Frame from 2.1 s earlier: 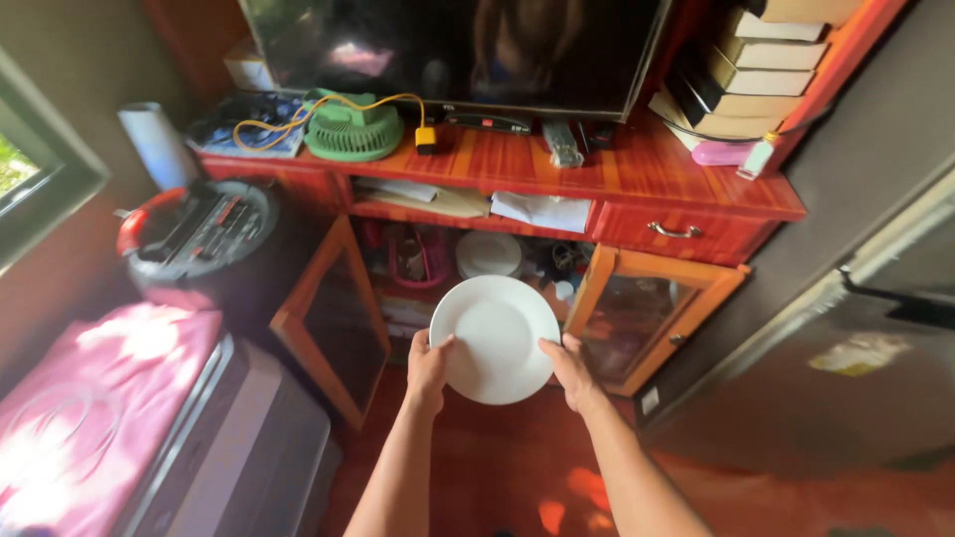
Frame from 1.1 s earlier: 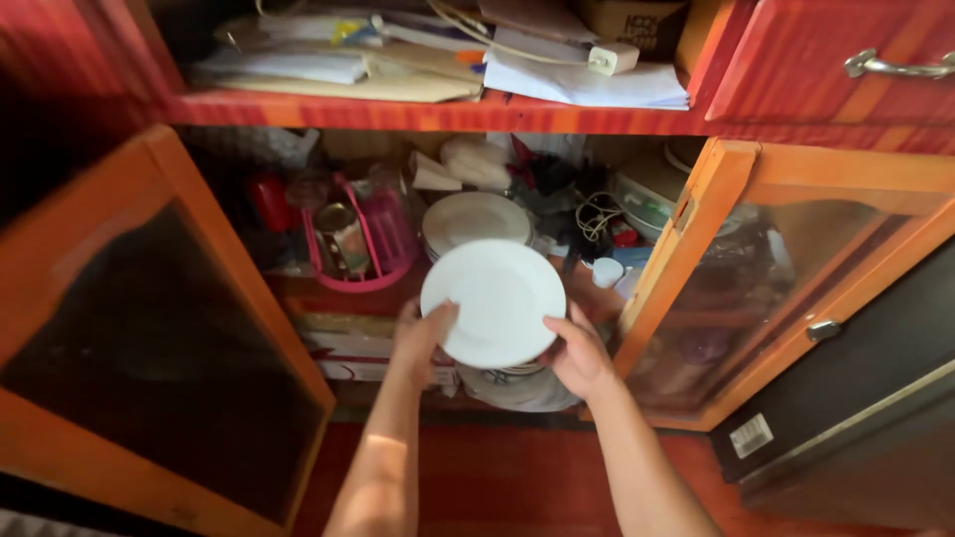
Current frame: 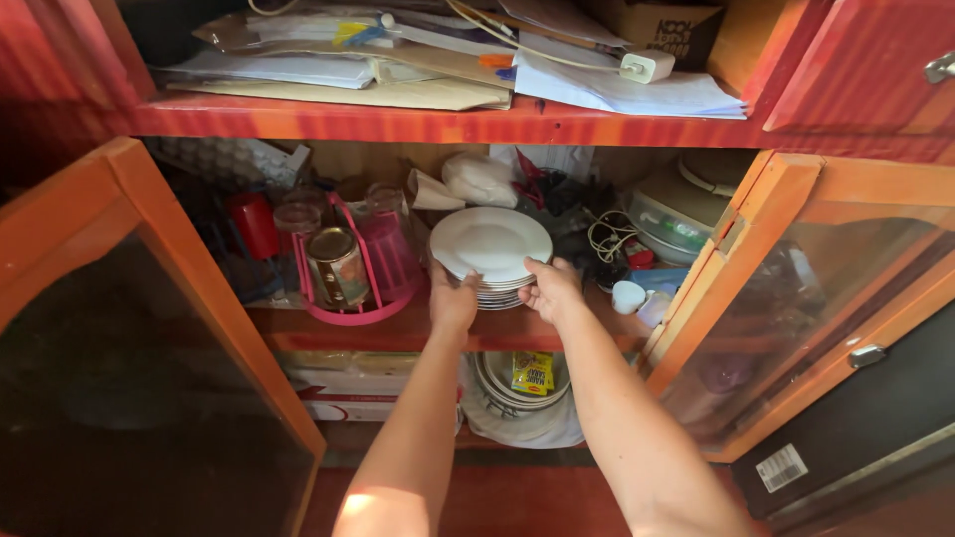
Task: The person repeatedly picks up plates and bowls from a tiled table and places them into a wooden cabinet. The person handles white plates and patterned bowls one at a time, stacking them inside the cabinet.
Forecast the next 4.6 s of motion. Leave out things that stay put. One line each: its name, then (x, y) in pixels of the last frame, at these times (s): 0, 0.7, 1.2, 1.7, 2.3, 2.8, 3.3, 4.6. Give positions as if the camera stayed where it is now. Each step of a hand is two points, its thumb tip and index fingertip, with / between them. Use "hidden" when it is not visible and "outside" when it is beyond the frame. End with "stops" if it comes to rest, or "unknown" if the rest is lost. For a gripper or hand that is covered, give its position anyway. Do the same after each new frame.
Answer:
white dinner plate: (491, 243) (421, 290) stops
left hand: (476, 273)/(440, 249) (478, 285)/(436, 257) (491, 354)/(451, 343) (709, 316)/(662, 289) unknown
right hand: (526, 257)/(530, 258) (539, 264)/(540, 272) (554, 335)/(556, 331) outside unknown

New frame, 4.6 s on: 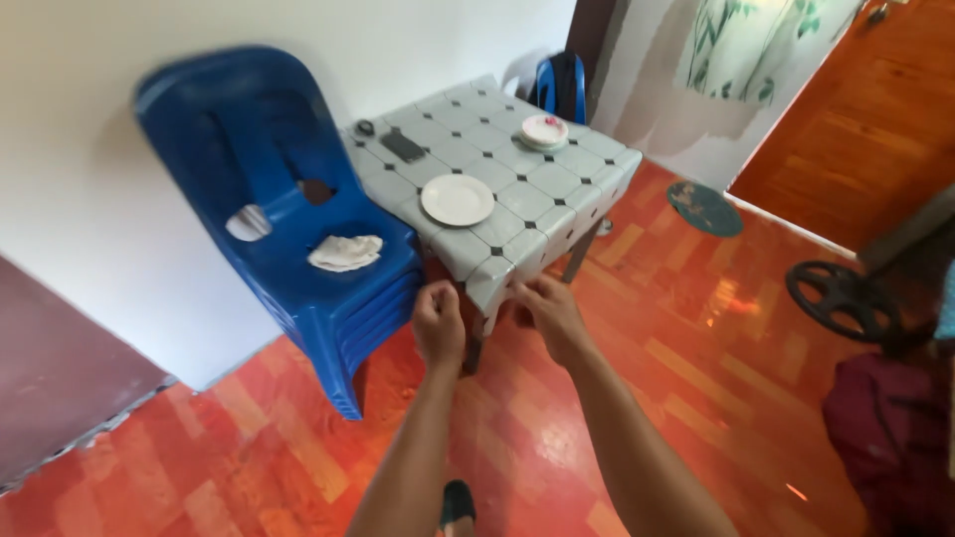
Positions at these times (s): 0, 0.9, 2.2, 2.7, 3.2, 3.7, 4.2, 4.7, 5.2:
white dinner plate: (457, 200) (457, 200) (439, 157) (385, 188) (337, 348) outside hidden hidden hidden
left hand: (449, 288)/(449, 286) (457, 166)/(449, 174) (427, 183)/(414, 183) (376, 237)/(359, 242) (319, 443)/(311, 449) outside unknown
right hand: (518, 285)/(511, 292) (494, 147)/(493, 151) (462, 149)/(461, 153) (391, 170)/(392, 170) (309, 314)/(307, 318) outside outside unknown

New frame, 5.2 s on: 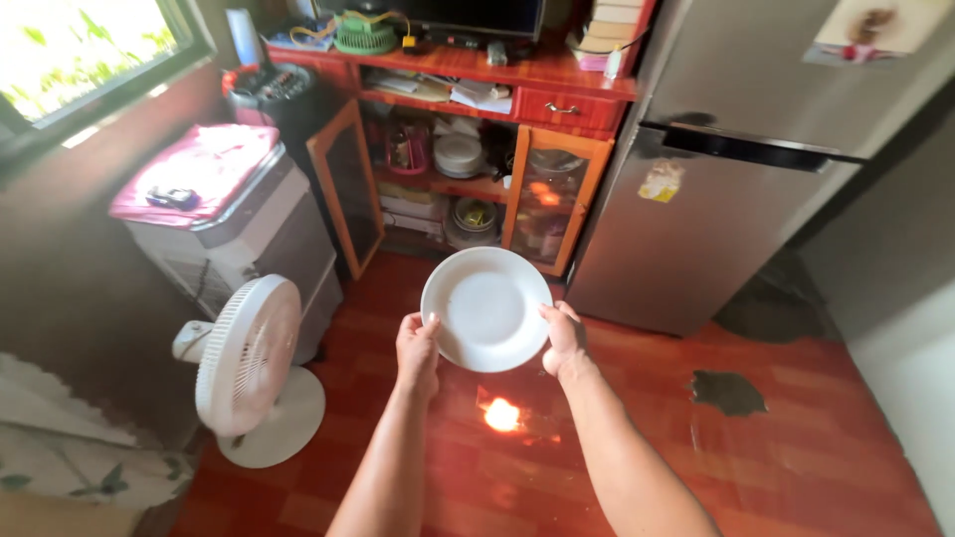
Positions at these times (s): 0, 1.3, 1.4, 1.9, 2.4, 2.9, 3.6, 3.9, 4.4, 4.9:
white dinner plate: (486, 309) (423, 108) (425, 118) (437, 162) (436, 154) (441, 149) stops
left hand: (435, 314)/(435, 316) (412, 178)/(411, 173) (417, 182)/(415, 175) (433, 190)/(433, 184) (440, 174)/(440, 170) (456, 183)/(446, 177) (451, 179)/(445, 175) (445, 182)/(437, 180) (452, 198)/(459, 200) (526, 236)/(522, 241)
right hand: (540, 305)/(540, 304) (480, 197)/(478, 195) (481, 200)/(479, 200) (481, 203)/(482, 195) (478, 182)/(480, 177) (481, 181)/(481, 180) (480, 186)/(479, 188) (475, 192)/(474, 189) (478, 193)/(478, 194) (556, 271)/(552, 278)

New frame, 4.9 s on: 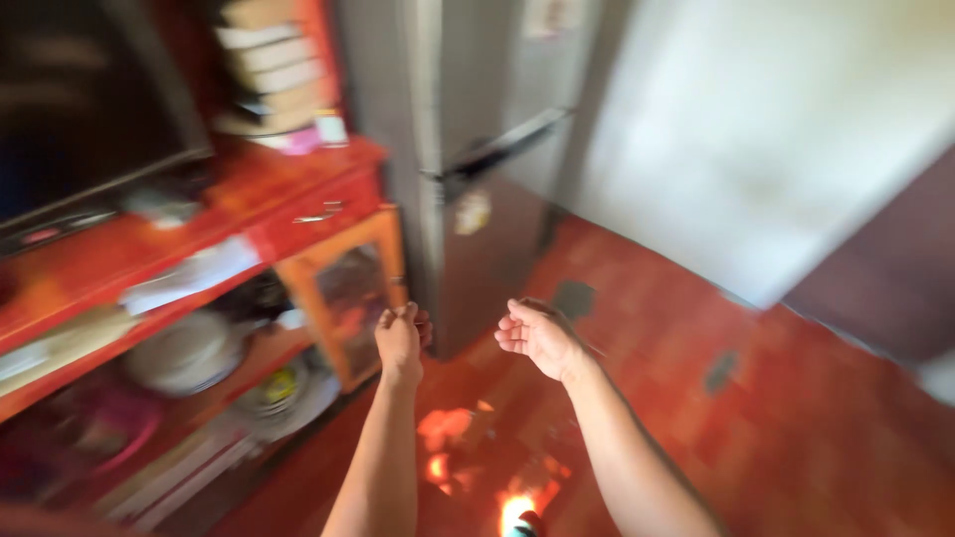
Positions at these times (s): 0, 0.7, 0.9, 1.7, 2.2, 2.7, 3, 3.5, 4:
left hand: (411, 304)/(411, 312) (929, 350)/(914, 356) outside outside outside outside outside outside outside
right hand: (512, 302)/(513, 311) outside outside outside outside unknown

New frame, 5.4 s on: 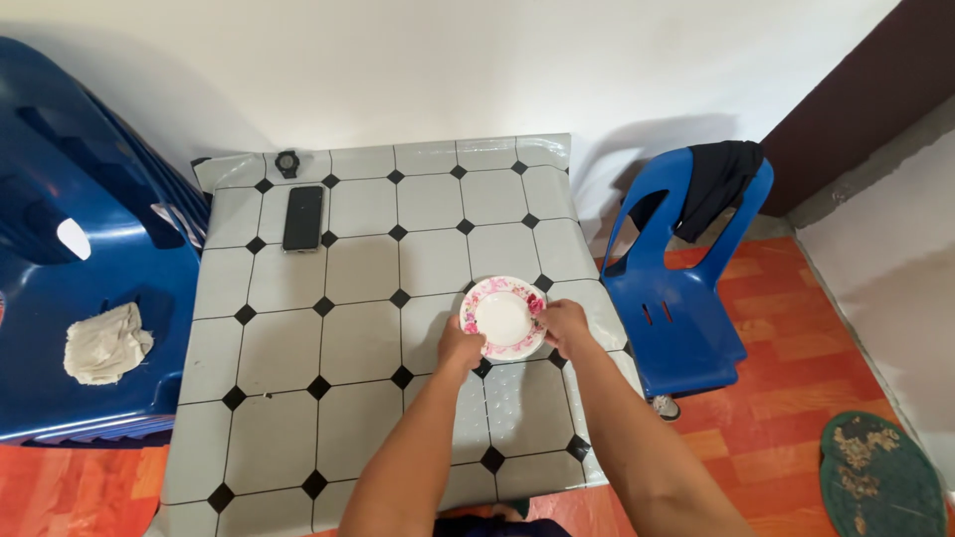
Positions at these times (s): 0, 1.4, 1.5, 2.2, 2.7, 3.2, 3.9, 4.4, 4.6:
pink floral bowl: (503, 315) (399, 330) stops
small pale green plate: (525, 339) (525, 339) (525, 339) (514, 323) (424, 310) (193, 419) (263, 447) (282, 445) (282, 445)
left hand: (485, 338)/(469, 322) (410, 307)/(392, 291) (450, 305)/(438, 290) (489, 347)/(478, 332) (407, 332)/(391, 327) (164, 442)/(159, 433) (250, 461)/(236, 449) (277, 432)/(245, 424) (326, 376)/(304, 364)
right hand: (536, 314)/(540, 308) (444, 301)/(457, 289) (468, 296)/(480, 287) (541, 322)/(554, 309) (456, 294)/(460, 285) (228, 388)/(231, 367) (323, 412)/(331, 397) (347, 390)/(355, 386) (382, 351)/(394, 340)

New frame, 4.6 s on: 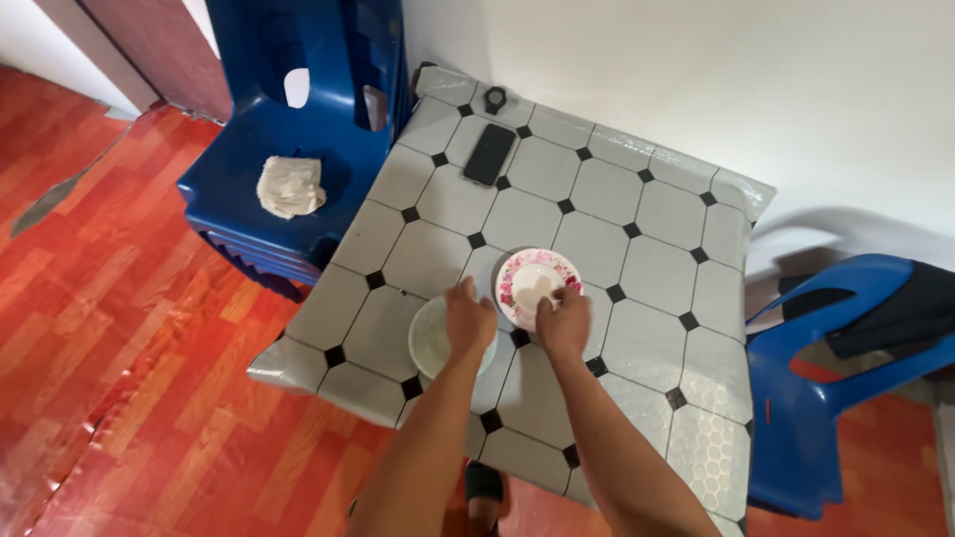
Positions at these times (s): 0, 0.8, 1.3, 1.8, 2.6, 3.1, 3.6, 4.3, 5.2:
pink floral bowl: (539, 288) (491, 292) (450, 327) (448, 328) (268, 324) outside outside outside outside
left hand: (485, 299)/(469, 279) (461, 301)/(442, 293) (420, 346)/(401, 338) (426, 344)/(397, 332) (217, 377)/(201, 349) outside outside outside outside
right hand: (544, 301)/(555, 296) (522, 303)/(521, 290) (482, 333)/(478, 318) (476, 334)/(471, 323) (283, 309)/(284, 286) outside outside outside outside

